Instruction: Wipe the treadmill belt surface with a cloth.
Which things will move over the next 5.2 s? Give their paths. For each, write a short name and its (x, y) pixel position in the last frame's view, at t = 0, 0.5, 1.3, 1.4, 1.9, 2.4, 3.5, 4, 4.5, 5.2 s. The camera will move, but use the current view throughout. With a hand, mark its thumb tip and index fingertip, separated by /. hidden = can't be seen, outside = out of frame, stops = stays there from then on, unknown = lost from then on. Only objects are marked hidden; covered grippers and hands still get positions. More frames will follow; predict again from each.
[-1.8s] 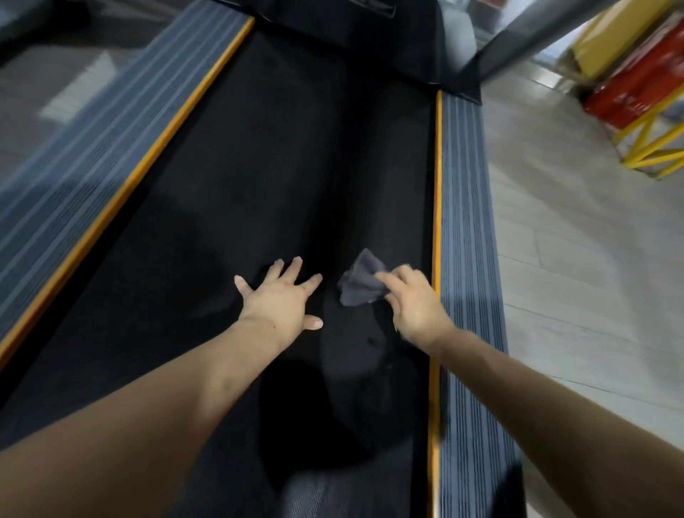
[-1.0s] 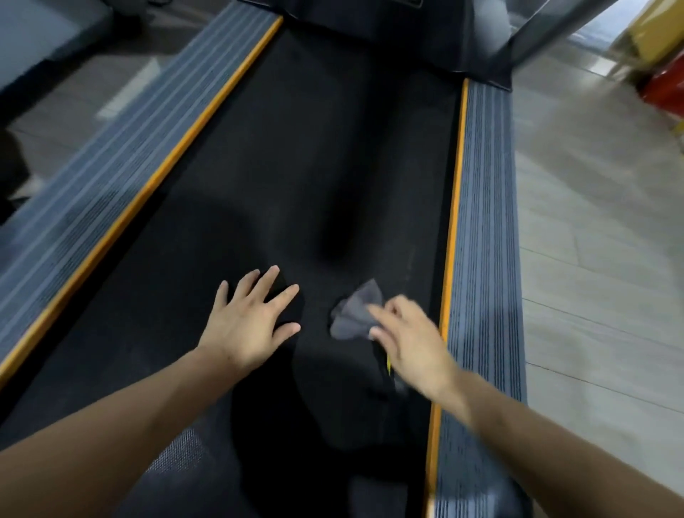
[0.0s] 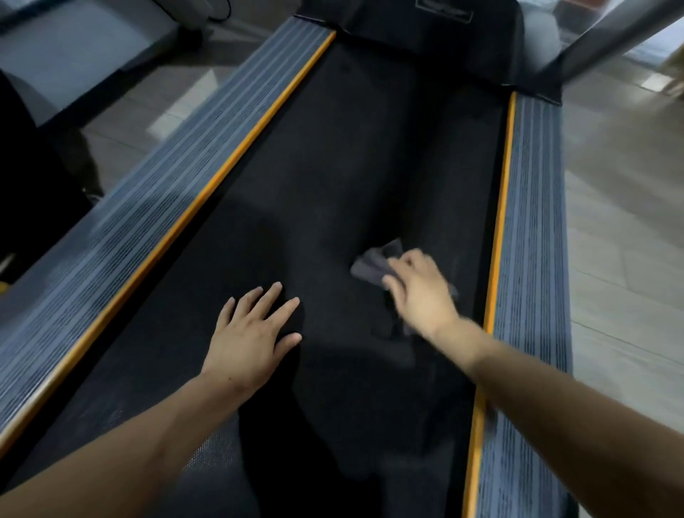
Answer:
gray cleaning cloth: (381, 265) (364, 242) (306, 319) (315, 268) (295, 272) (273, 265) (238, 192) (226, 190) (198, 274) (215, 245)
left hand: (296, 330)/(294, 294) (259, 327)/(264, 301) (232, 342)/(244, 310) (232, 341)/(246, 309) (199, 337)/(212, 305) (191, 332)/(200, 302) (126, 312)/(129, 273) (124, 313)/(128, 275) (121, 320)/(125, 283) (111, 358)/(123, 295)
right hand: (388, 274)/(392, 262) (368, 251)/(374, 246) (322, 331)/(305, 309) (332, 276)/(320, 255) (310, 272)/(295, 254) (287, 267)/(271, 252) (246, 195)/(242, 186) (236, 195)/(232, 190) (217, 281)/(200, 259) (227, 253)/(219, 232)

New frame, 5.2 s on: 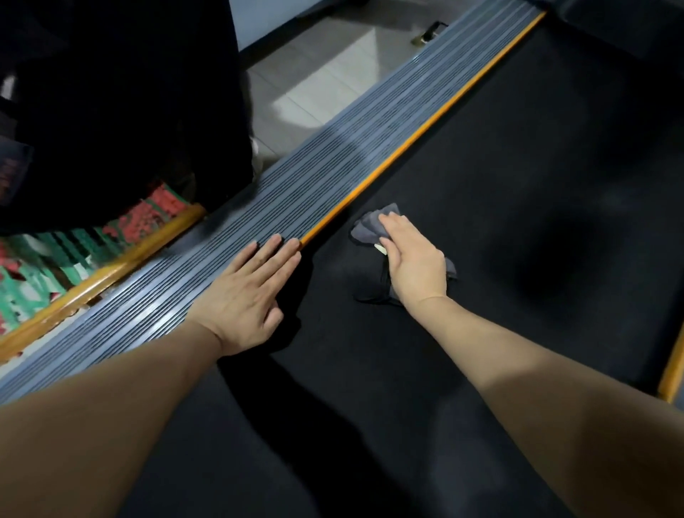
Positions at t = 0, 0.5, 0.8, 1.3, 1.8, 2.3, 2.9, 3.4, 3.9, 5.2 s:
gray cleaning cloth: (376, 228) (374, 228) (373, 227) (326, 365) (316, 334) (305, 287) (254, 321) (262, 310) (279, 322) (325, 513)
left hand: (275, 307)/(294, 252) (271, 305)/(295, 251) (269, 301)/(294, 251) (273, 301)/(295, 252) (244, 307)/(265, 271) (194, 342)/(221, 306) (192, 343)/(223, 305) (195, 342)/(222, 307) (195, 341)/(223, 308) (268, 488)/(271, 442)
right hand: (386, 239)/(384, 216) (386, 240)/(383, 216) (385, 240)/(383, 215) (347, 375)/(331, 354) (325, 357)/(329, 326) (317, 303)/(315, 282) (261, 338)/(258, 314) (277, 324)/(266, 308) (287, 344)/(285, 317) (357, 509)/(334, 485)

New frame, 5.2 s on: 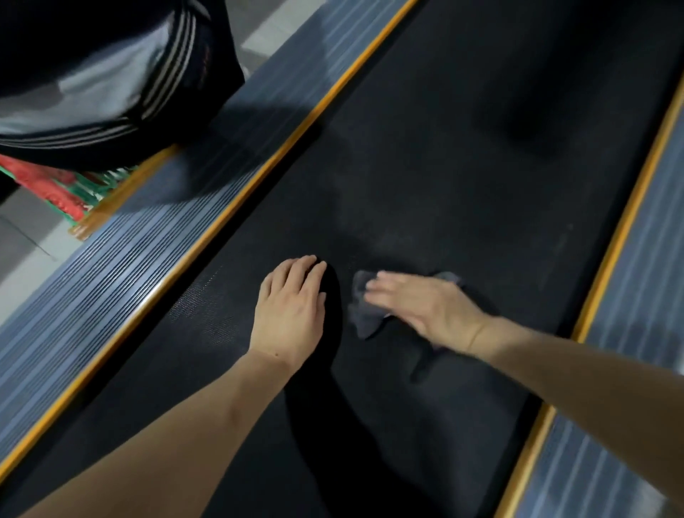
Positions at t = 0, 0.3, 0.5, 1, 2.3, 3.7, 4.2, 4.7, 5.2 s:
gray cleaning cloth: (368, 304) (407, 237) (377, 319) (400, 315) (494, 322) (465, 355) (465, 355) (420, 439) (421, 401)
left hand: (319, 294)/(315, 266) (325, 298)/(324, 272) (324, 302)/(326, 272) (353, 310)/(348, 282) (413, 345)/(408, 312) (385, 448)/(375, 387) (385, 444)/(378, 385) (375, 442)/(366, 389) (347, 444)/(348, 399)
right hand: (392, 295)/(371, 286) (408, 258)/(404, 232) (404, 319)/(381, 307) (425, 322)/(408, 301) (528, 345)/(506, 312) (496, 374)/(486, 345) (484, 373)/(485, 342) (431, 460)/(433, 432) (434, 415)/(438, 389)

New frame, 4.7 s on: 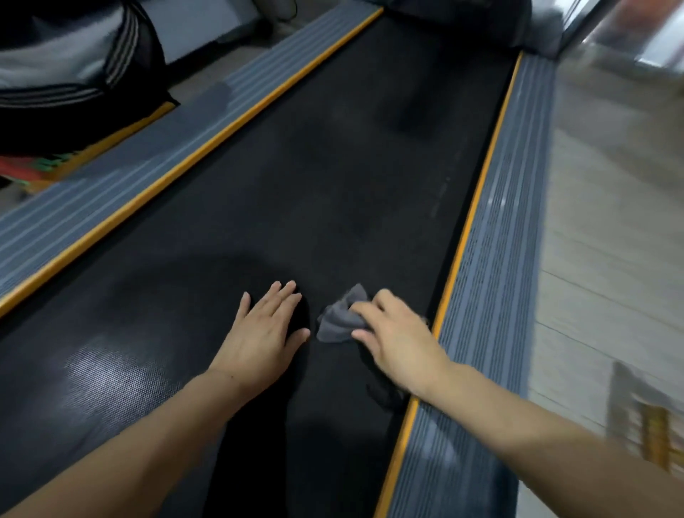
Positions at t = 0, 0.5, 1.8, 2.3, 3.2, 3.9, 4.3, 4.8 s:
gray cleaning cloth: (344, 316) (344, 292) (316, 253) (283, 253) (240, 281) (230, 277) (220, 266) (218, 238)
left hand: (306, 327)/(297, 290) (279, 326)/(280, 294) (215, 352)/(206, 306) (195, 354)/(194, 311) (203, 335)/(185, 287) (180, 317)/(170, 283) (172, 305)/(168, 276) (164, 308)/(165, 273)
right hand: (355, 330)/(355, 310) (355, 299)/(356, 278) (320, 256)/(324, 247) (288, 258)/(289, 249) (253, 289)/(245, 273) (241, 278)/(231, 264) (230, 272)/(221, 257) (227, 242)/(219, 230)

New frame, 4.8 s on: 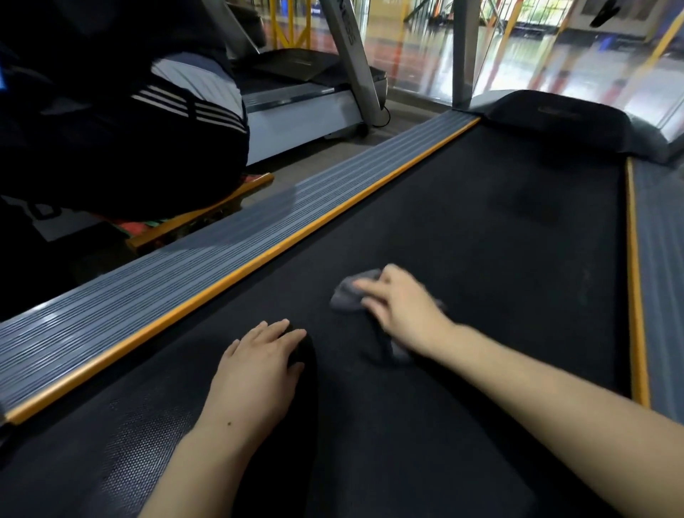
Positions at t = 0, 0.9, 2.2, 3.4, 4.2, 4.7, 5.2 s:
gray cleaning cloth: (356, 292) (367, 237) (309, 284) (270, 289) (297, 268) (237, 304) (227, 326)
left hand: (302, 357)/(306, 318) (288, 351)/(292, 315) (262, 294)/(258, 255) (234, 293)/(259, 267) (178, 344)/(189, 324) (156, 430)/(157, 387) (150, 449)/(154, 397)
right hand: (365, 297)/(357, 283) (375, 235)/(369, 231) (320, 291)/(310, 279) (276, 300)/(266, 291) (305, 273)/(301, 264) (255, 309)/(236, 293) (241, 329)/(226, 313)

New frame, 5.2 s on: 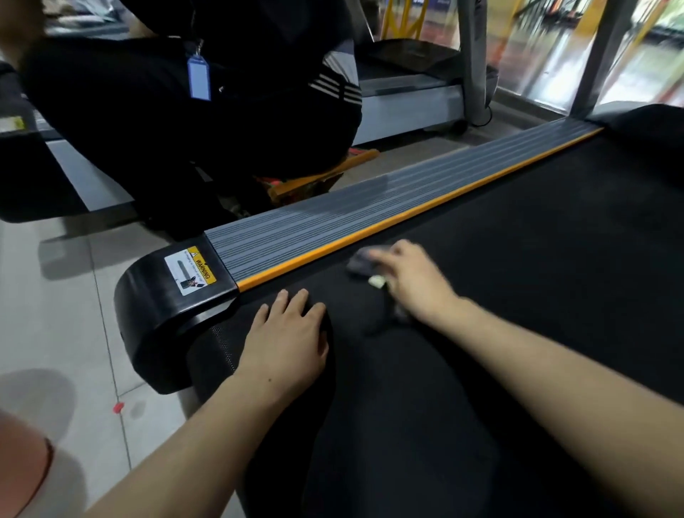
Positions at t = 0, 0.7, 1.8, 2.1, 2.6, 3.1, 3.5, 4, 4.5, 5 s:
gray cleaning cloth: (370, 264) (446, 256) (495, 303) (487, 361) (505, 397) (532, 420) (611, 359) (599, 426) (604, 462) (624, 409)
left hand: (325, 330)/(322, 298) (342, 336)/(342, 304) (397, 352)/(406, 328) (420, 357)/(430, 337) (460, 362)/(466, 339) (469, 377)/(476, 356) (525, 398)/(538, 374) (543, 405)/(554, 373) (527, 393)/(534, 361) (531, 402)/(535, 370)
right hand: (381, 268)/(370, 253) (454, 261)/(449, 247) (503, 311)/(499, 293) (503, 373)/(498, 347) (527, 416)/(515, 388) (572, 460)/(545, 408) (649, 382)/(643, 369) (649, 453)/(625, 411) (663, 507)/(628, 459) (667, 445)/(654, 417)

